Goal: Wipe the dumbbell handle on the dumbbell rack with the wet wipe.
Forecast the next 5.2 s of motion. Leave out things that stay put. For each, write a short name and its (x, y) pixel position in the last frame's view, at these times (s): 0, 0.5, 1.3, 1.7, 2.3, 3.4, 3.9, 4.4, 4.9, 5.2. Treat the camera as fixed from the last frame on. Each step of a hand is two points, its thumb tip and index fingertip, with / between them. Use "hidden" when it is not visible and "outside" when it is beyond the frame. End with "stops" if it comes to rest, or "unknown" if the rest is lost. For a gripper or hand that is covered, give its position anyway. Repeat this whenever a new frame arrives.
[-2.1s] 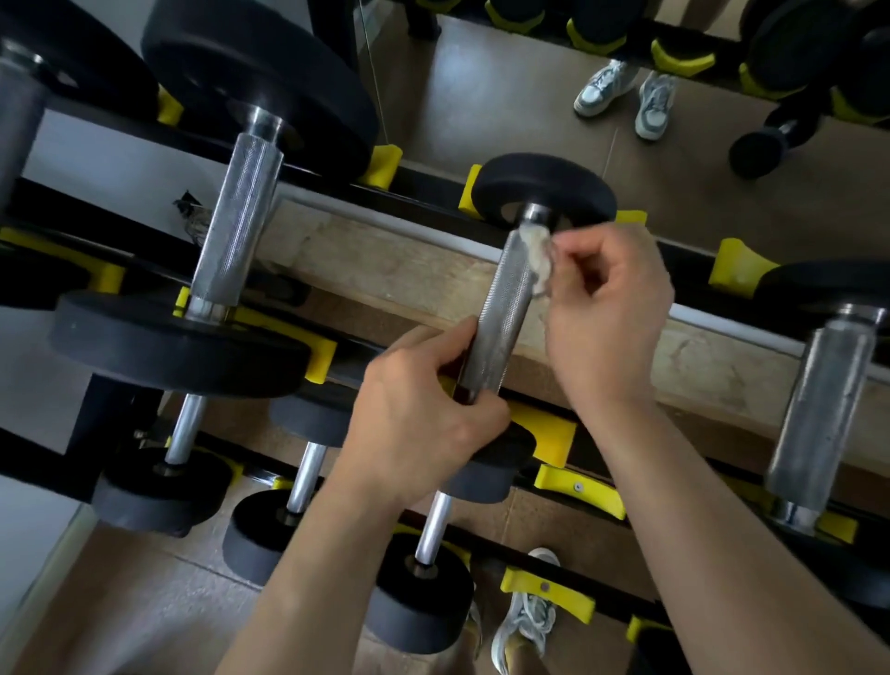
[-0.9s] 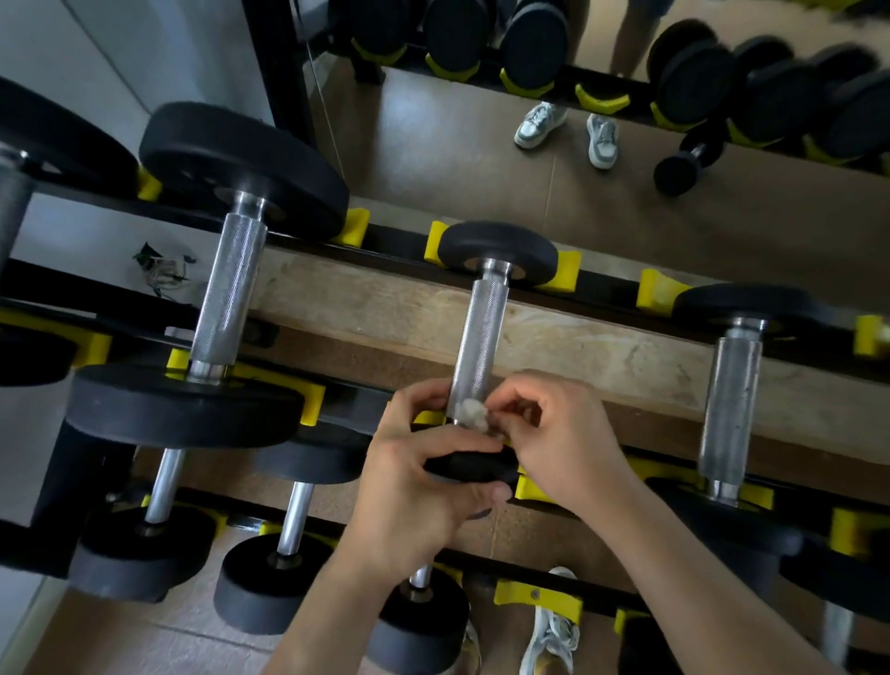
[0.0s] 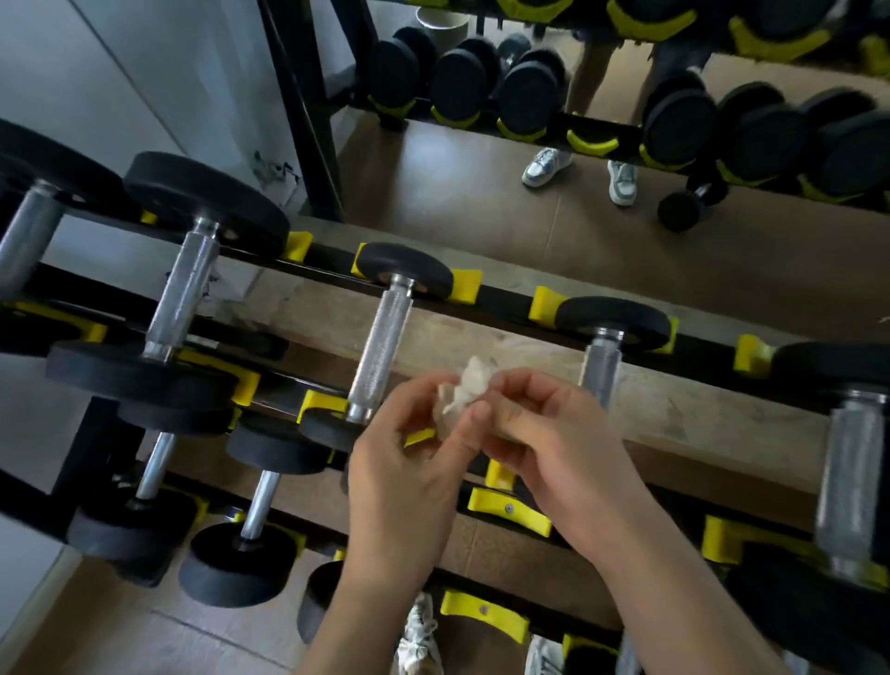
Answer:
white wet wipe: (466, 390) (639, 460) (667, 441) (637, 424) (605, 381) (595, 387) (583, 398) (591, 370) (569, 431) (575, 407)
small black dumbbell with chrome handle: (597, 390) (597, 390) (597, 390) (597, 390) (597, 390) (597, 390) (586, 410) (590, 410) (585, 403) (583, 402)
left hand: (489, 405)/(476, 380) (606, 423)/(631, 426) (704, 463)/(679, 438) (622, 431)/(639, 405) (598, 384)/(599, 389) (596, 397)/(595, 384) (605, 537)/(605, 513) (597, 536)/(606, 543) (545, 517)/(588, 487) (548, 541)/(590, 495)
right hand: (479, 399)/(476, 393) (682, 474)/(684, 442) (664, 446)/(653, 427) (657, 431)/(625, 418) (613, 385)/(612, 374) (602, 389)/(599, 371) (595, 401)/(586, 393) (606, 368)/(604, 382) (581, 431)/(573, 427) (588, 412)/(583, 407)

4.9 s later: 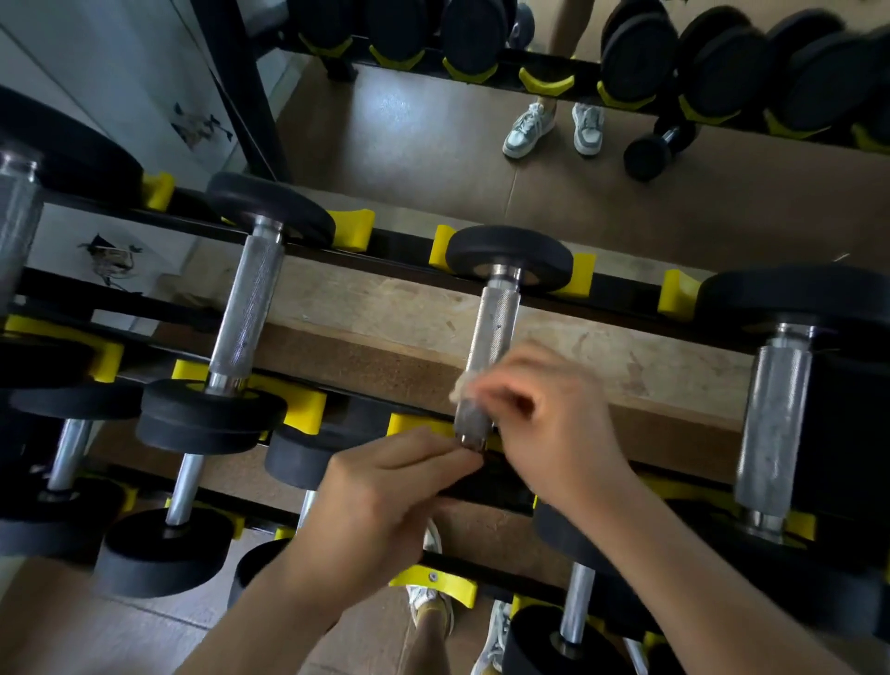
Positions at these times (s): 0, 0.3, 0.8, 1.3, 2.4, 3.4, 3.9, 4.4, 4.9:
white wet wipe: (460, 390) (469, 362) (482, 277) (488, 361) (469, 391) (516, 352) (527, 287) (507, 352) (501, 308)
left hand: (439, 489)/(479, 452) (438, 516)/(479, 462) (463, 475)/(487, 474) (518, 502)/(499, 456) (502, 400)/(487, 379) (507, 357)/(497, 367) (511, 272)/(512, 281) (519, 366)/(516, 369) (527, 447)/(536, 381)
right hand: (474, 389)/(465, 385) (483, 366)/(480, 361) (515, 279)/(504, 273) (498, 389)/(475, 373) (496, 419)/(481, 399) (523, 368)/(521, 326) (536, 334)/(530, 281) (520, 356)/(505, 335) (506, 311)/(504, 291)

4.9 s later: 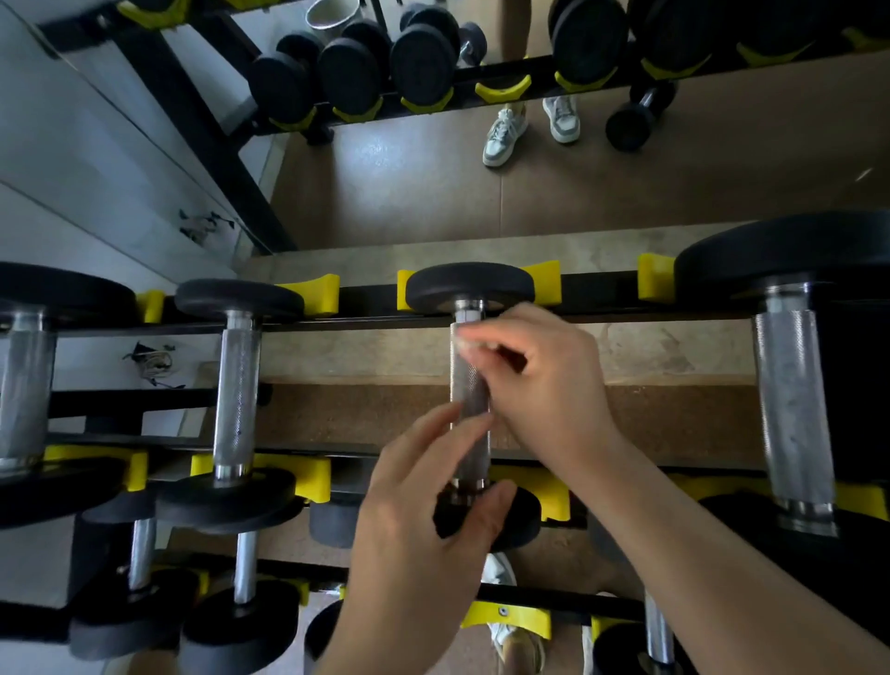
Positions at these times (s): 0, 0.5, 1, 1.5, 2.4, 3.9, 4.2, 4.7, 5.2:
white wet wipe: (463, 341) (474, 382) (460, 346) (449, 448) (460, 380) (448, 344) (449, 323) (452, 326) (454, 330)
small black dumbbell with chrome handle: (470, 397) (469, 396) (468, 399) (460, 394) (458, 392) (453, 392) (456, 394) (475, 399) (475, 399)
left hand: (511, 483)/(504, 413) (532, 556)/(522, 499) (532, 583)/(524, 527) (483, 552)/(481, 488) (462, 556)/(500, 526) (449, 536)/(469, 506) (455, 544)/(472, 504) (479, 338)/(482, 303) (436, 308)/(437, 311)
right hand: (469, 343)/(462, 324) (481, 390)/(478, 374) (472, 353)/(466, 343) (457, 442)/(444, 435) (466, 382)/(466, 387) (464, 344)/(455, 346) (471, 321)/(461, 314) (484, 332)/(479, 321) (477, 339)/(468, 326)

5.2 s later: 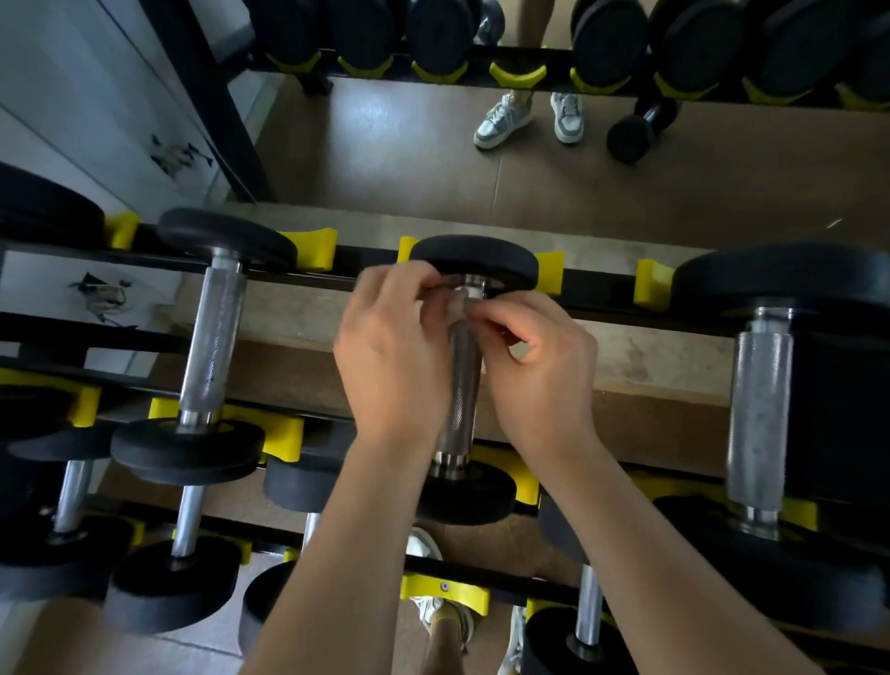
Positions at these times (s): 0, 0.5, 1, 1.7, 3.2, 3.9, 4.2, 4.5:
white wet wipe: (458, 305) hidden hidden (482, 445) (467, 377) (450, 339) (462, 359) (450, 384)
small black dumbbell with chrome handle: (460, 380) (460, 380) (460, 380) (460, 380) (437, 369) (454, 373) (460, 373) (454, 368)
left hand: (444, 279)/(443, 283) (464, 323)/(453, 363) (496, 338)/(478, 354) (493, 439)/(476, 440) (410, 513)/(429, 443) (462, 419)/(468, 338) (486, 368)/(464, 350) (459, 454)/(465, 423)
right hand: (479, 317)/(472, 302) (517, 356)/(499, 306) (510, 390)/(497, 329) (496, 440)/(478, 407) (459, 387)/(457, 362) (469, 338)/(463, 325) (475, 364)/(466, 349) (457, 391)/(449, 385)

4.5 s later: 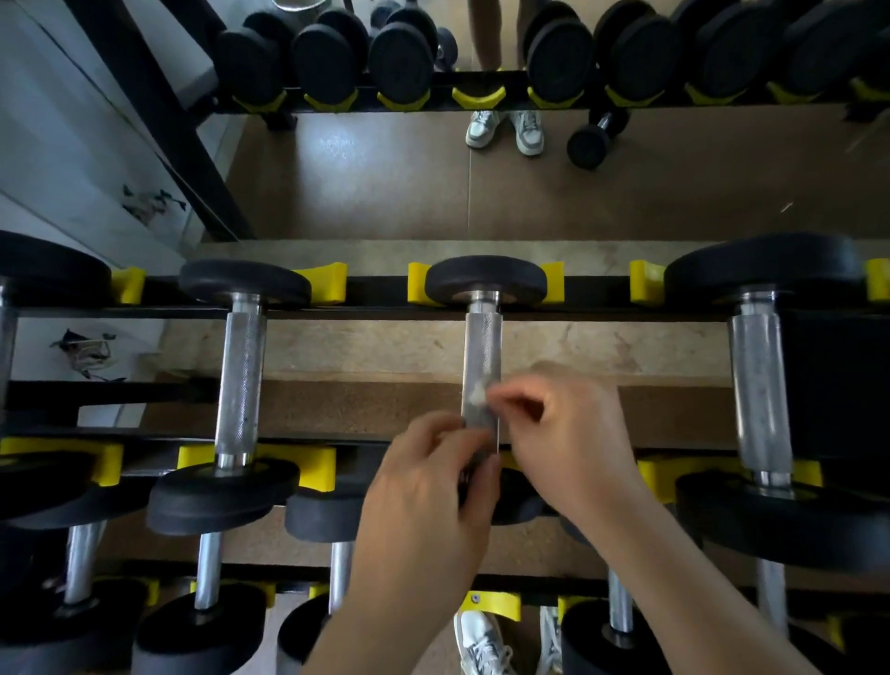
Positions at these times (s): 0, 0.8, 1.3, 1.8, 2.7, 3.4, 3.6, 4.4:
white wet wipe: (480, 395) (790, 515) hidden hidden outside (876, 405) (806, 376) (769, 387)
left hand: (502, 459)/(501, 429) (852, 596)/(800, 596) unknown
right hand: (489, 401)/(479, 396) (808, 496)/(819, 490) unknown

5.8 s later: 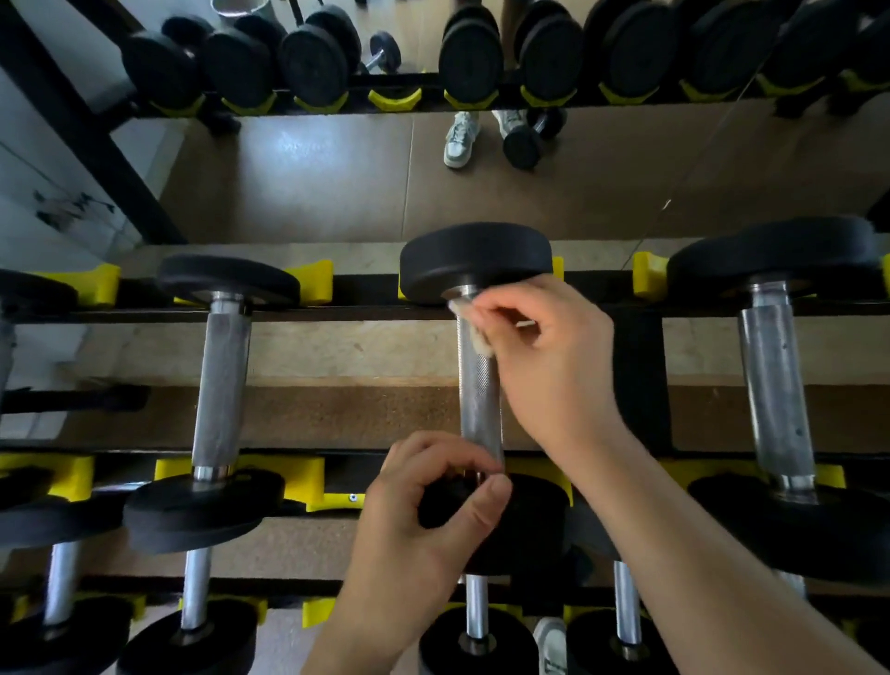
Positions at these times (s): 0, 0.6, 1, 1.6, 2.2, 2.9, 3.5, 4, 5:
white wet wipe: (473, 326) (477, 400) (479, 408) (469, 326) (477, 296) (519, 329) (495, 424) (488, 399) (459, 437)
thick black dumbbell with chrome handle: (480, 390) (481, 386) (484, 389) (484, 390) (486, 386) (488, 387) (488, 387) (484, 390) (456, 394)
left hand: (515, 484)/(509, 470) (469, 449)/(478, 396) (501, 465)/(476, 384) (502, 456)/(475, 357) (495, 416)/(492, 350) (492, 338)/(493, 337) (492, 476)/(513, 453) (572, 573)/(550, 498) (462, 588)/(457, 498)
right hand: (477, 313)/(474, 301) (489, 430)/(485, 390) (473, 421)/(483, 427) (480, 296)/(492, 302) (495, 283)/(491, 295) (498, 357)/(490, 353) (487, 454)/(486, 444) (493, 400)/(487, 387) (462, 431)/(452, 421)

